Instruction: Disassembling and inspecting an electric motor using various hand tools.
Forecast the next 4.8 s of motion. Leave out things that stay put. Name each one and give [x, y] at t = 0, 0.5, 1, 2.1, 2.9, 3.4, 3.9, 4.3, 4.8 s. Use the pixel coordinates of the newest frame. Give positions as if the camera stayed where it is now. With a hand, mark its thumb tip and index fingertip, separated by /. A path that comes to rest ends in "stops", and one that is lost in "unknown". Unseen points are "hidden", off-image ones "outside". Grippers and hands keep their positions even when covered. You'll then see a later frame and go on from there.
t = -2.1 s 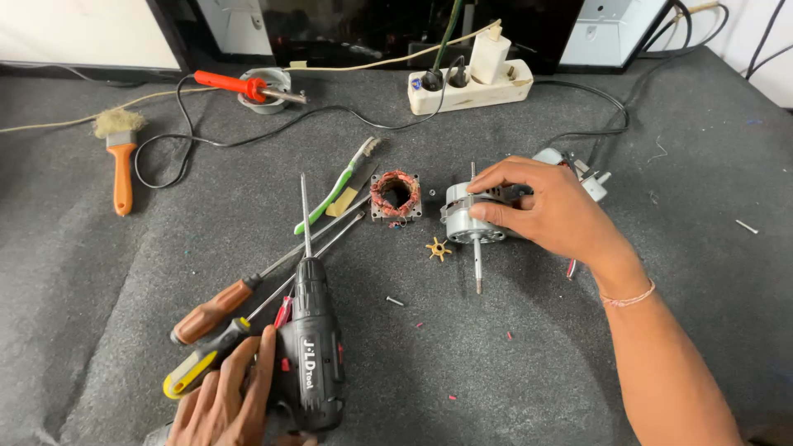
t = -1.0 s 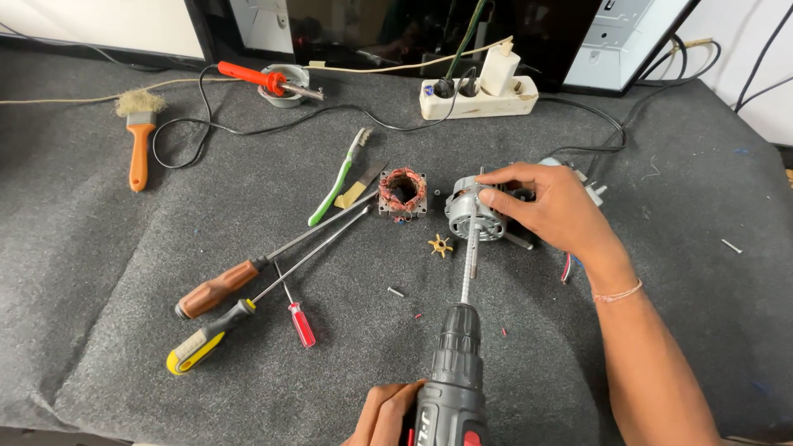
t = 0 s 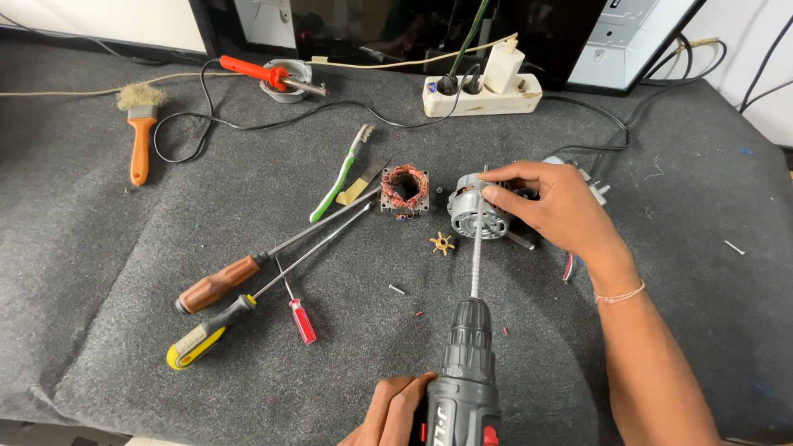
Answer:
black cordless drill: [467, 379] [459, 375] [453, 374] [449, 369] [453, 369] stops
left hand: [421, 400]/[428, 382] [421, 402]/[420, 375] [439, 398]/[427, 380] [442, 408]/[428, 373] [439, 403]/[429, 372] [439, 406]/[429, 373] [442, 402]/[431, 368] [447, 407]/[431, 366] [442, 411]/[429, 370]

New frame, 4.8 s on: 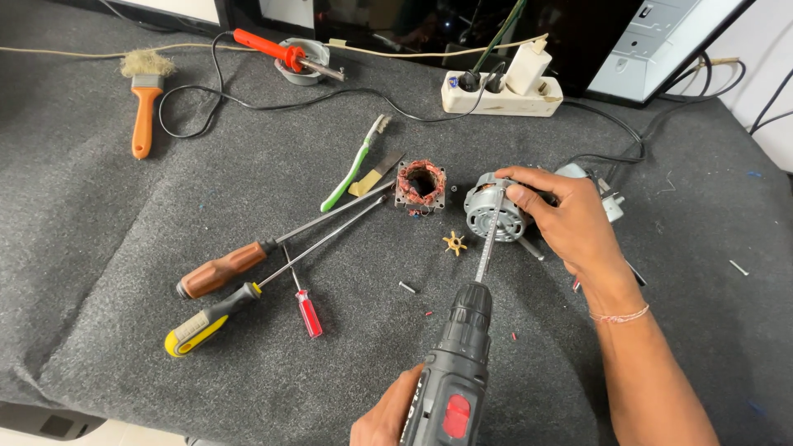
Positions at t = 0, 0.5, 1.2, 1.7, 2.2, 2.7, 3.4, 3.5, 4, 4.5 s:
black cordless drill: [458, 363] [455, 370] [451, 366] [455, 366] [460, 387] [461, 386] [466, 388] [469, 395] [466, 389] [463, 392]
left hand: [446, 411]/[435, 369] [443, 414]/[432, 374] [439, 412]/[432, 371] [442, 407]/[434, 370] [449, 417]/[439, 392] [447, 415]/[441, 386] [437, 411]/[437, 388] [432, 415]/[439, 394] [431, 407]/[436, 387] [431, 410]/[431, 388]
right hand: [508, 194]/[499, 175] [502, 198]/[495, 178] [502, 197]/[500, 158] [501, 195]/[489, 178] [498, 165]/[482, 181] [497, 181]/[471, 184] [500, 181]/[478, 188] [498, 181]/[471, 184] stops

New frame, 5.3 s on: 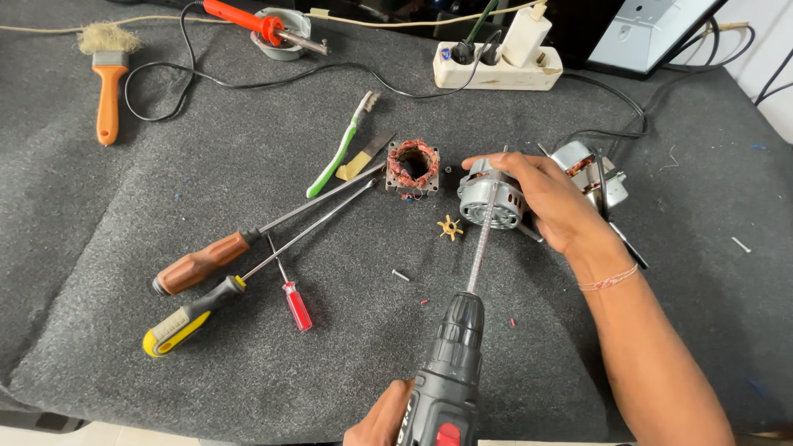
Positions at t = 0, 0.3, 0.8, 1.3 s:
black cordless drill: [449, 375] [449, 374] [443, 370] [424, 358]
left hand: [434, 403]/[428, 392] [436, 403]/[428, 393] [426, 404]/[423, 400] [406, 403]/[409, 373]
right hand: [498, 162]/[468, 166] [498, 161]/[468, 168] [502, 160]/[471, 166] [515, 154]/[472, 158]

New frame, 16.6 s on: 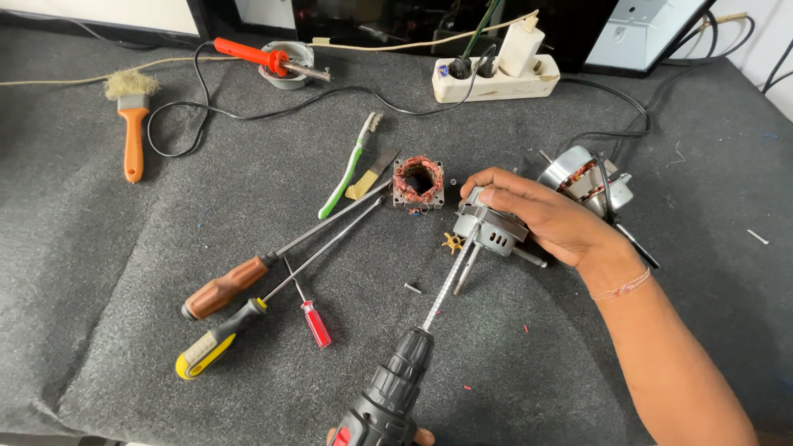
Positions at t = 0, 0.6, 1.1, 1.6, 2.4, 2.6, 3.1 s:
black cordless drill: [384, 403] [367, 399] [372, 395] [378, 391] [369, 276] [382, 285] [388, 298]
right hand: [484, 199]/[465, 198] [485, 200]/[464, 199] [484, 194]/[465, 194] [496, 212]/[481, 181] [490, 221]/[484, 201] [501, 205]/[485, 203] [498, 195]/[494, 195]

